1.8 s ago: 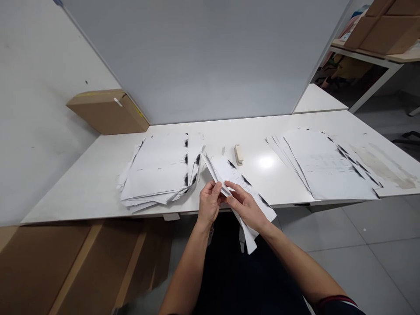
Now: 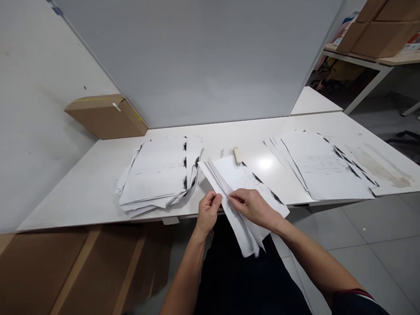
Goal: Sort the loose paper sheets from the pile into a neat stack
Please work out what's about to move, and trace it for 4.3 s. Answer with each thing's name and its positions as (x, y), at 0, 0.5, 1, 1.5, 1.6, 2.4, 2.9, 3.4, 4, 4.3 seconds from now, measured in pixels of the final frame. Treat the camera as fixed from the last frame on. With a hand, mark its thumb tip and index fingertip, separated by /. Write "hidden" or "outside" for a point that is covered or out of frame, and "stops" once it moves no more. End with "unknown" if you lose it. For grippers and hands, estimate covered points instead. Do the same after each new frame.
set of white printed sheets with black edge marks: (244, 196) (256, 183) (246, 199) (238, 207) (237, 195) (239, 158) (258, 180) (237, 161) (251, 190) (246, 178)
left hand: (222, 196)/(222, 201) (139, 164)/(135, 172) (224, 201)/(227, 196) (217, 206)/(221, 200) (214, 198)/(217, 191) (212, 169)/(211, 160) (212, 181)/(213, 175) (206, 178)/(200, 167) (213, 181)/(214, 177) (214, 177)/(212, 171)
right hand: (229, 200)/(227, 202) (265, 185)/(268, 192) (228, 218)/(225, 218) (261, 188)/(255, 184) (264, 183)/(259, 180) (273, 174)/(268, 173) (297, 167)/(292, 165) unknown

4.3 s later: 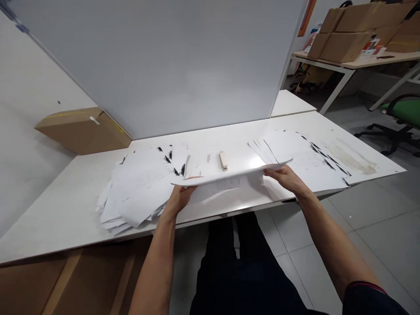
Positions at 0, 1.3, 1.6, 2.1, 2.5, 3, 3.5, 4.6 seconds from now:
set of white printed sheets with black edge marks: (231, 181) (255, 200) (254, 218) (255, 217) (261, 209) (260, 200) (261, 199) (303, 162)
left hand: (199, 183)/(198, 177) (216, 185)/(219, 182) (228, 197)/(230, 196) (227, 199)/(221, 187) (229, 196)/(225, 182) (231, 187)/(223, 173) (219, 177)/(224, 164) (218, 191)/(220, 181)

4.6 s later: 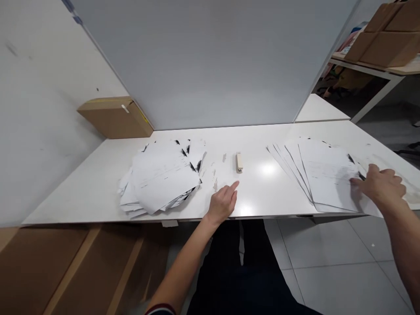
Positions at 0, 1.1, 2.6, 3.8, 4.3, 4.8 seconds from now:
set of white printed sheets with black edge marks: (329, 175) (344, 177) stops
white printed sheet with black edge marks: (164, 175) (156, 173) (253, 188) (255, 188) (277, 180) (276, 177)
white printed paper with black edge marks: hidden hidden (158, 171) (167, 173) (248, 192) (244, 192)
left hand: (233, 193)/(236, 182) (177, 187)/(179, 182) (184, 191)/(182, 186) (189, 182)/(190, 181) (275, 227)/(278, 232) (218, 176)/(212, 169)
right hand: (353, 172)/(372, 170) (233, 200)/(227, 196) (271, 191)/(275, 199) (276, 190)/(272, 193) (274, 196)/(272, 198) (275, 199)/(272, 200)

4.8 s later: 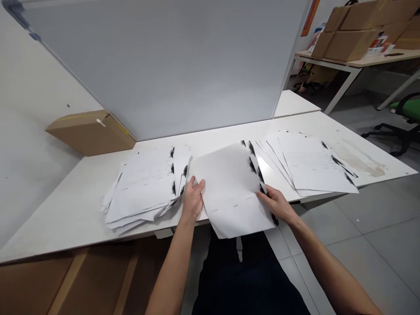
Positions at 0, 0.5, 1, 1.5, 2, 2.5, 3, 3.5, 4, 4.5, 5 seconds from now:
white printed paper with black edge marks: (230, 190) (226, 153) (229, 156) (232, 177) (232, 169) (240, 170) (263, 202) (265, 206) (269, 199) (269, 197) (309, 161)
left hand: (203, 178)/(198, 172) (191, 159)/(189, 149) (197, 159)/(199, 151) (196, 181)/(197, 174) (195, 178)/(196, 174) (199, 179)/(201, 177) (203, 179)/(201, 169) (222, 189)/(223, 185) (220, 177)/(222, 166) (218, 175)/(226, 164) (220, 175)/(219, 162)
right hand: (258, 192)/(256, 193) (257, 170)/(252, 164) (257, 171)/(251, 166) (274, 163)/(270, 165) (271, 177)/(267, 177) (292, 178)/(284, 165) (282, 187)/(294, 197) (279, 194)/(285, 202) (281, 188)/(292, 196) (280, 187)/(291, 194) (328, 158)/(335, 166)

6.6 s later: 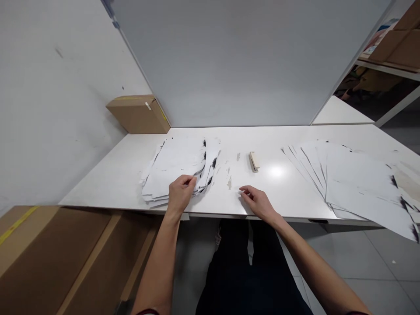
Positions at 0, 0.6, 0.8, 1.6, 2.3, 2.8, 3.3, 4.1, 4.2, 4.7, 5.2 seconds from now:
white printed sheet with black edge marks: (176, 166) (180, 166) (180, 166) (184, 169) (220, 171) (247, 179) (247, 180) stops
left hand: (195, 179)/(195, 182) (202, 182)/(202, 187) (201, 183)/(202, 189) (214, 192)/(212, 197) (215, 211)/(212, 223) (202, 193)/(202, 189) (202, 190)/(201, 186) (199, 180)/(199, 184) (202, 181)/(200, 185) (206, 183)/(200, 188) (201, 186)/(201, 190)
right hand: (243, 193)/(239, 191) (210, 188)/(204, 185) (211, 187)/(208, 187) (212, 171)/(215, 185) (240, 176)/(248, 185) (269, 185)/(273, 191) (268, 188)/(273, 195) (267, 188)/(273, 195) (267, 188)/(272, 195) (268, 188)/(270, 194) (268, 189)/(268, 193)

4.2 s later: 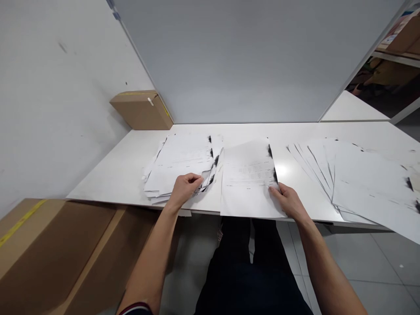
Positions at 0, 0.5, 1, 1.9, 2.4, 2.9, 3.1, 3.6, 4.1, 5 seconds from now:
white printed sheet with black edge marks: (249, 179) (250, 180) (250, 182) (276, 176) hidden hidden hidden hidden hidden hidden
white printed paper with black edge marks: (181, 163) (183, 165) (183, 166) (241, 181) (274, 187) (281, 181) (282, 169) (277, 174) (277, 170) (290, 187)
left hand: (203, 179)/(202, 182) (208, 181)/(202, 186) (203, 184)/(203, 187) (261, 213)/(261, 218) (253, 191)/(251, 181) (235, 166)/(234, 165) (231, 167)/(232, 163) (233, 169)/(233, 164) (236, 172)/(235, 169) (215, 178)/(235, 171)
right hand: (271, 188)/(276, 195) (271, 188)/(274, 194) (271, 188)/(272, 193) (280, 192)/(280, 203) (302, 197)/(309, 205) (342, 187)/(340, 178) (336, 185)/(325, 180) (312, 181)/(306, 172) (305, 183)/(300, 181) (302, 212)/(297, 209)

